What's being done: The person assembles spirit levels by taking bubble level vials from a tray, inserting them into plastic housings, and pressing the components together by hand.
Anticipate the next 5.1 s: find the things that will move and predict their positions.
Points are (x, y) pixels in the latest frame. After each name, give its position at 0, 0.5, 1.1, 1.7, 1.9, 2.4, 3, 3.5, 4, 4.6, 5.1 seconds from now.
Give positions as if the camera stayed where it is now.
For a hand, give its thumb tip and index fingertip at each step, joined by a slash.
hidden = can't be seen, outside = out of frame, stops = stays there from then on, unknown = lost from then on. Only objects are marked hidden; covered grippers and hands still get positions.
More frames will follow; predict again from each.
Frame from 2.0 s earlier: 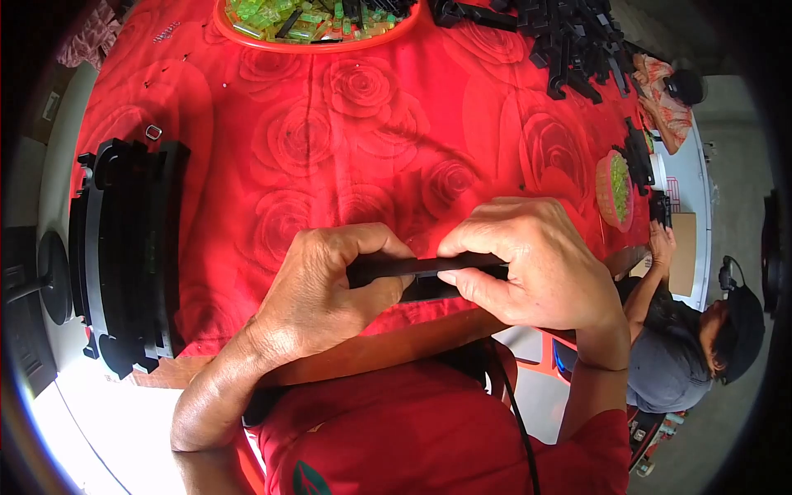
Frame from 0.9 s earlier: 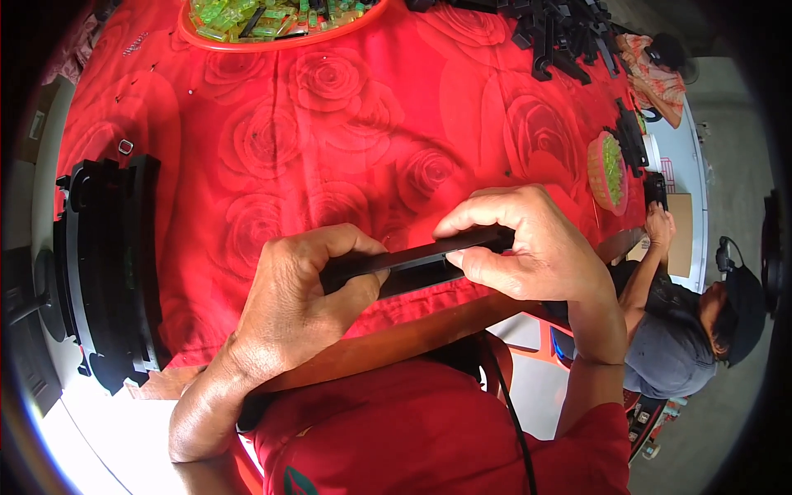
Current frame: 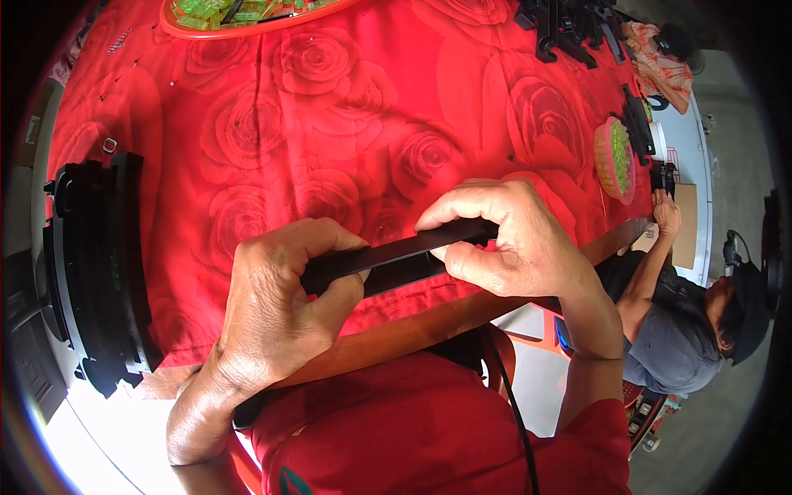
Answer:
black plastic level housing with notched ends: (398, 256) (397, 251) (395, 252) (337, 210) (327, 209) (316, 210) (313, 195) (318, 202) (317, 198) (324, 201) (344, 202)
left hand: (349, 273)/(359, 254) (343, 265)/(356, 245) (346, 268)/(357, 245) (328, 223)/(321, 197) (334, 220)/(330, 196) (337, 215)/(337, 162) (343, 209)/(346, 176) (346, 213)/(349, 185) (343, 210)/(351, 178) (343, 209)/(347, 186) (296, 225)/(295, 183)
right hand: (444, 251)/(428, 234) (440, 240)/(426, 221) (439, 243)/(427, 229) (375, 209)/(361, 191) (373, 212)/(365, 189) (379, 208)/(371, 179) (383, 198)/(369, 176) (384, 200)/(374, 181) (379, 196)/(375, 176) (381, 199)/(375, 180) (392, 199)/(378, 183)

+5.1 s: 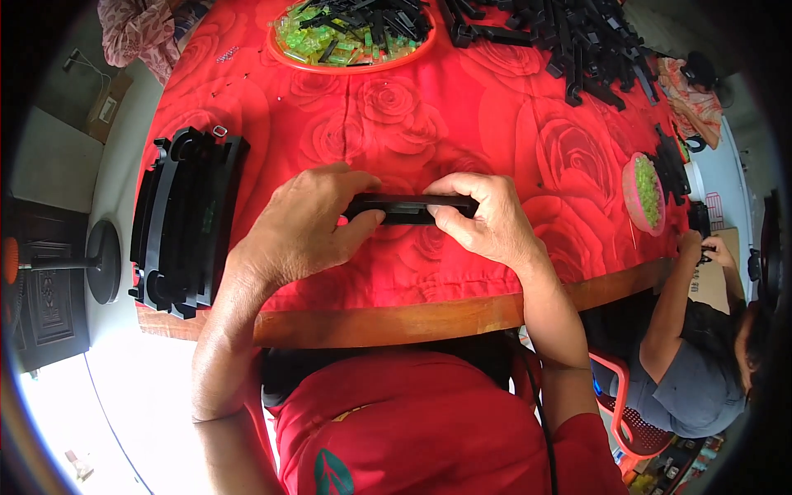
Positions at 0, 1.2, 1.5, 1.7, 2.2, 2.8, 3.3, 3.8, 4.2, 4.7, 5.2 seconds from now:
black plastic level housing with notched ends: (403, 207) (413, 226) (414, 227) (411, 228) (405, 224) (402, 215) (400, 218) (409, 227) stops
left hand: (365, 215)/(368, 187) (377, 231)/(382, 217) (377, 232)/(381, 221) (377, 232)/(381, 218) (386, 237)/(369, 227) (388, 230)/(379, 206) (382, 231)/(376, 203) (381, 235)/(373, 219) (383, 232)/(372, 222) (383, 229)/(379, 207) (392, 235)/(392, 218)
right hand: (440, 210)/(431, 198) (441, 222)/(435, 201) (442, 224)/(443, 211) (440, 224)/(441, 203) (434, 231)/(433, 197) (433, 217)/(441, 194) (443, 217)/(438, 186) (441, 228)/(430, 209) (438, 224)/(430, 208) (443, 227)/(426, 213) (437, 228)/(424, 213)

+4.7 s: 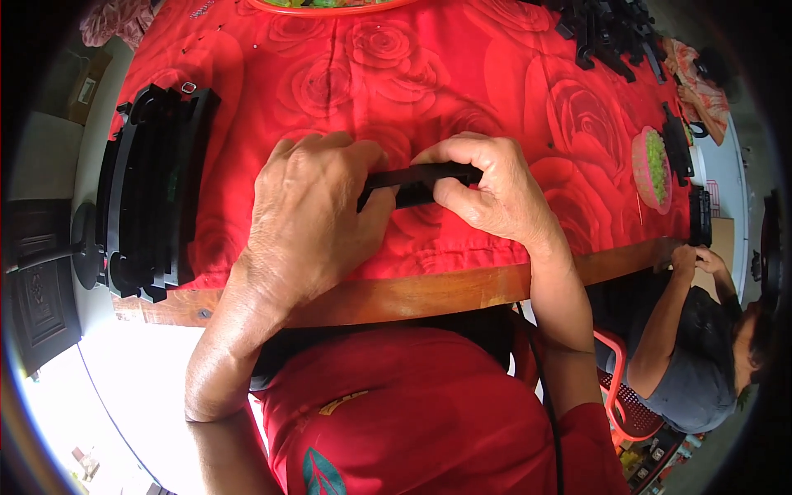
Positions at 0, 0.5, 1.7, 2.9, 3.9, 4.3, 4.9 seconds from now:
black plastic level housing with notched ends: (406, 182) (407, 182) (401, 184) (416, 210) (429, 200) (413, 177) (411, 183)
left hand: (372, 186)/(367, 160) (383, 193)/(382, 173) (361, 198)/(364, 160) (373, 219)/(384, 198) (381, 217)/(395, 195) (385, 198)/(383, 179) (407, 216)/(401, 200)
right hand: (443, 185)/(422, 168) (436, 185)/(420, 168) (445, 180)/(431, 167) (463, 204)/(452, 186) (471, 197)/(456, 132) (428, 201)/(443, 127) (418, 213)/(428, 120)

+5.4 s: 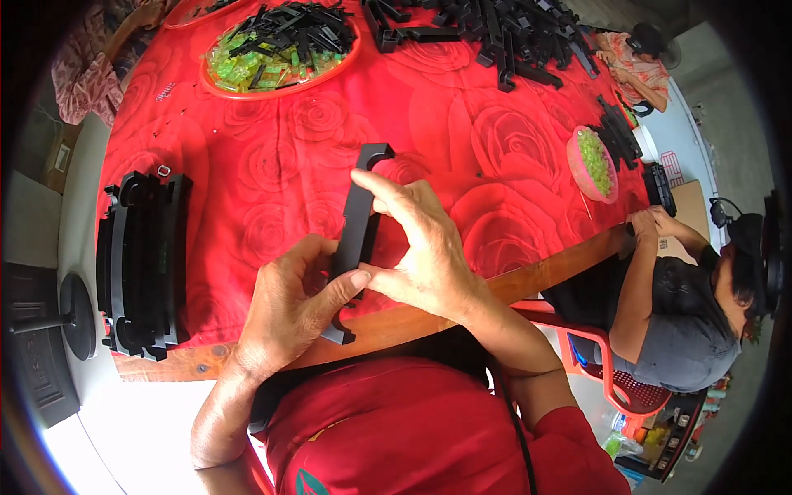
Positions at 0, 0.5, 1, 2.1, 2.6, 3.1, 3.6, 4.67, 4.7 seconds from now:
black plastic level housing with notched ends: (355, 235) (338, 245) (348, 248) (348, 259) (348, 264) (348, 270) (345, 244) (363, 255) (363, 255)
left hand: (362, 273)/(350, 259) (332, 231)/(355, 232) (336, 232)/(362, 244) (333, 227)/(364, 239) (331, 226)/(365, 242) (330, 229)/(365, 251) (351, 259)/(343, 225) (341, 265)/(350, 257) (341, 265)/(349, 257)
right hand: (354, 264)/(359, 175) (339, 278)/(337, 189) (346, 283)/(349, 201) (343, 293)/(350, 194) (341, 299)/(348, 194) (345, 301)/(342, 212) (353, 281)/(341, 204) (386, 210)/(387, 215) (385, 209)/(386, 214)

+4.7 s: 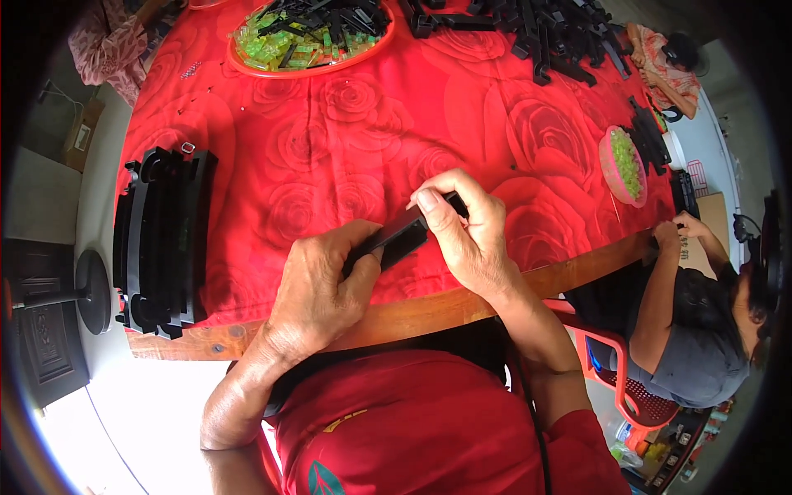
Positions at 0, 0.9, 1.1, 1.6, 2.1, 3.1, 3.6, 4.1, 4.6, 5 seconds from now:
black plastic level housing with notched ends: (394, 241) (373, 240) (377, 238) (375, 238) (386, 237) (386, 253) (391, 255) (394, 238) (392, 242) (90, 251)
left hand: (370, 250)/(378, 242) (381, 211)/(392, 223) (387, 220)/(398, 213) (385, 219)/(398, 217) (399, 235)/(401, 233) (394, 229)/(409, 237) (396, 227)/(415, 233) (404, 225)/(403, 229) (412, 237)/(402, 228) (157, 239)/(159, 221)
right hand: (419, 195)/(419, 200) (382, 267)/(380, 184) (380, 270)/(380, 178) (370, 268)/(390, 165) (377, 285)/(399, 209) (373, 298)/(381, 226) (370, 300)/(385, 237) (370, 274)/(400, 197) (378, 275)/(405, 218) (415, 203)/(418, 171)

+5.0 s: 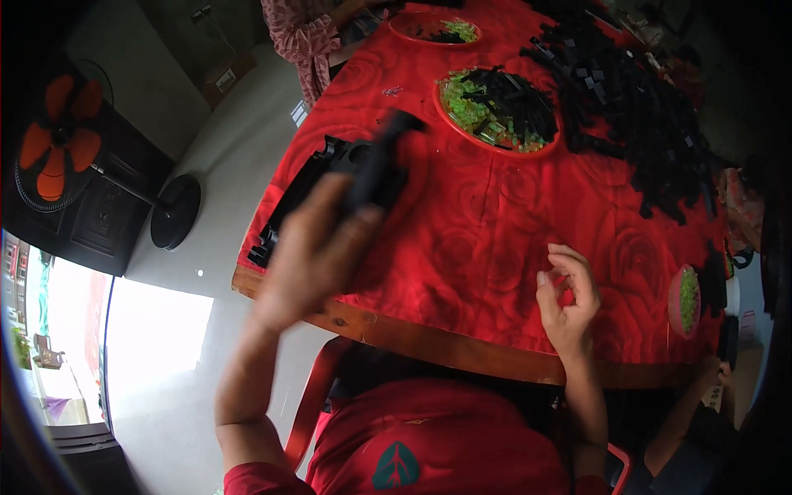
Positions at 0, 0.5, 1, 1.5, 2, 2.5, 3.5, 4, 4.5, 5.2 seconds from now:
black plastic level housing with notched ends: (364, 188) (282, 196) (279, 205) stops
black plastic level housing with notched ends: (567, 120) (567, 120) (567, 120) (573, 133) (555, 258) (512, 303) (513, 284) (523, 290) (525, 302) (514, 308)
green bubble level vial: hidden hidden hidden hidden hidden hidden hidden (492, 129) (563, 292) (524, 315)
left hand: (373, 213)/(366, 199) (281, 170)/(277, 176) (266, 176)/(264, 192) (250, 183)/(256, 184) (238, 194)/(238, 164) (487, 312)/(484, 292) (488, 279)/(480, 268) (497, 297)/(498, 285) (500, 303)/(503, 292) (483, 328)/(490, 313)
right hand: (542, 279)/(556, 257) (538, 278)/(539, 268) (581, 181)/(585, 170) (585, 162)/(591, 158) (601, 290)/(603, 279) (567, 289)/(562, 275) (541, 252)/(540, 244) (494, 128)/(497, 127) (568, 296)/(570, 283) (541, 326)/(537, 310)

